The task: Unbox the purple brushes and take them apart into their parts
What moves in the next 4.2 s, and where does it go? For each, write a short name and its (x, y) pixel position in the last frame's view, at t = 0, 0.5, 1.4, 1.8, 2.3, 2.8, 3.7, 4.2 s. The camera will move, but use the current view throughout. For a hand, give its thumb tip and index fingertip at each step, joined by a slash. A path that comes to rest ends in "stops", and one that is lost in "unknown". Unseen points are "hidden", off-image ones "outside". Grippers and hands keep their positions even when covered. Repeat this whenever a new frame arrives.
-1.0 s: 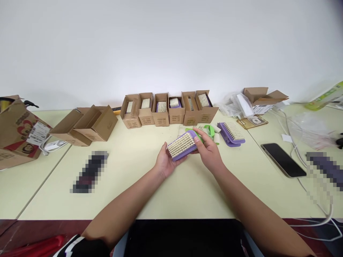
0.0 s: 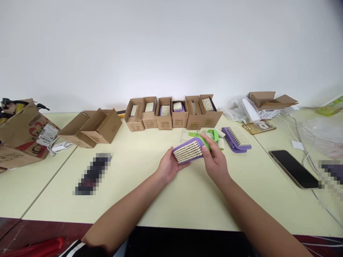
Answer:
purple brush with white bristles: (189, 151) (197, 147) (199, 148) (199, 148) (201, 148) (203, 144) (224, 136) (221, 138)
small flat green plastic piece: hidden hidden hidden hidden (182, 151) (181, 149) (184, 136) hidden
left hand: (174, 147)/(184, 148) (182, 147)/(182, 150) (184, 150)/(180, 157) (182, 148)/(180, 154) (184, 148)/(181, 152) (182, 149)/(177, 153) (180, 141)/(181, 143) (188, 137)/(191, 139)
right hand: (204, 147)/(203, 135) (209, 141)/(203, 139) (217, 138)/(209, 133) (218, 142)/(213, 135) (220, 140)/(212, 135) (222, 140)/(216, 135) (245, 136)/(243, 131) (244, 137)/(239, 132)

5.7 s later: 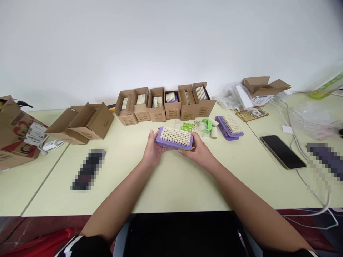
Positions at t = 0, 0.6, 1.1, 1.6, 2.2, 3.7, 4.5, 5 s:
purple brush with white bristles: (175, 138) (171, 139) (172, 140) (171, 140) (157, 131) (160, 136) (166, 132) (165, 132)
green plastic brush clip: hidden (182, 151) (181, 151) (181, 150) (182, 148) (181, 145) (184, 140) (194, 135)
left hand: (154, 130)/(166, 130) (167, 139)/(167, 134) (168, 139)/(165, 134) (168, 137)/(166, 134) (147, 128)/(154, 125) (155, 129)/(153, 129) (168, 145)/(161, 128) (172, 145)/(158, 124)
right hand: (179, 152)/(184, 134) (180, 153)/(179, 140) (178, 153)/(179, 142) (178, 152)/(179, 143) (178, 157)/(180, 146) (177, 157)/(182, 137) (180, 150)/(186, 130) (192, 138)/(192, 126)

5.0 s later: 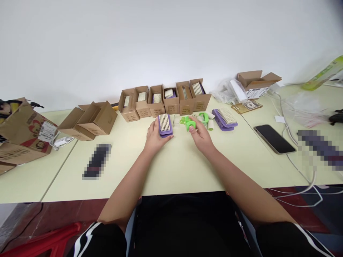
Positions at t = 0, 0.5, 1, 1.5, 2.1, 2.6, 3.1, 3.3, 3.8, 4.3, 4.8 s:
green plastic brush clip: (190, 125) (185, 121) stops
small open cardboard box: (129, 106) (129, 106) (129, 106) (129, 106) (129, 106) (128, 108) (159, 139) (178, 158) (188, 165) (187, 165) (189, 161)
purple brush with white bristles: (127, 101) (127, 101) (127, 101) (127, 101) (127, 101) (126, 105) (158, 136) (177, 155) (186, 161) (185, 160) (183, 156)
left hand: (172, 137)/(158, 117) (170, 134)/(164, 121) (170, 133)/(164, 120) (164, 127)/(160, 121) (123, 110)/(117, 109) (125, 113)/(124, 114) unknown
right hand: (189, 127)/(189, 117) (184, 126)/(187, 115) (183, 125)/(185, 115) (197, 104)/(197, 98) (175, 140)/(170, 138) (181, 137)/(176, 135) (176, 146)/(174, 132) (180, 168)/(183, 139) (203, 157)/(194, 149) (202, 159)/(192, 153) (185, 163)/(184, 148)

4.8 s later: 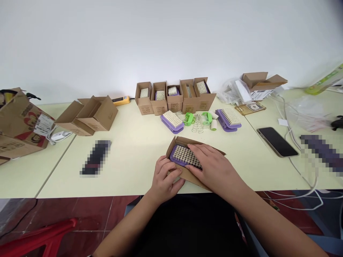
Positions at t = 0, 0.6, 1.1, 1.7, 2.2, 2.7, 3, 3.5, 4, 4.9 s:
small open cardboard box: (192, 161) (192, 161) (191, 159) (190, 159) (188, 156) (183, 152) (180, 154) (180, 155) (179, 155) (185, 158)
purple brush with white bristles: (186, 156) (185, 157) (187, 156) (184, 154) (182, 152) (173, 150) (169, 151) (168, 151) (169, 152) (190, 135)
left hand: (180, 175)/(182, 174) (180, 172)/(179, 171) (180, 169)/(178, 168) (183, 173)/(178, 169) (185, 174)/(176, 166) (182, 179)/(173, 169) (172, 172)/(168, 169) (171, 167)/(166, 166) (177, 170)/(165, 163) (173, 166)/(163, 163)
right hand: (189, 163)/(188, 148) (186, 162)/(186, 150) (194, 165)/(200, 155) (185, 161)/(195, 152) (182, 158)/(189, 147) (172, 157)/(167, 145) (168, 157)/(168, 151) (169, 157)/(167, 152) (168, 156)/(163, 142) (195, 140)/(196, 118)

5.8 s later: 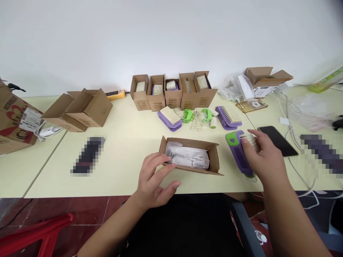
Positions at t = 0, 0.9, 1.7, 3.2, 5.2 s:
small open cardboard box: (190, 156) (188, 166) (192, 164) (155, 156) (110, 101)
white paper and plastic packet: (188, 156) (198, 166) (189, 167) (157, 156) hidden
left hand: (178, 181)/(177, 167) (186, 163)/(188, 163) (176, 160)/(185, 159) (174, 193)/(170, 169) (133, 125)/(112, 106)

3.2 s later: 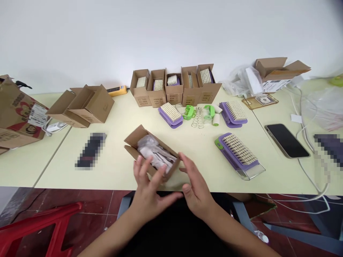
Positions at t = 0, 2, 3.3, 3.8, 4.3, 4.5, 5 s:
small open cardboard box: (153, 153) (110, 98) stops
purple brush with white bristles: (238, 153) (235, 150) (172, 135) (150, 115) (160, 121) (162, 124) (164, 126)
clear plastic brush cover: (254, 171) hidden (192, 135) (218, 119) (207, 115) (202, 112) (198, 112)
left hand: (171, 191)/(167, 167) (132, 122)/(110, 102) (169, 135)/(165, 129) (141, 116)/(146, 115) (152, 122)/(157, 120) (154, 124)/(157, 121) (157, 126)/(158, 124)
right hand: (184, 184)/(184, 154) (229, 160)/(246, 143) (186, 141)/(186, 132) (220, 118)/(217, 111) (201, 122)/(214, 105) (196, 119)/(204, 103) (193, 116)/(199, 104)

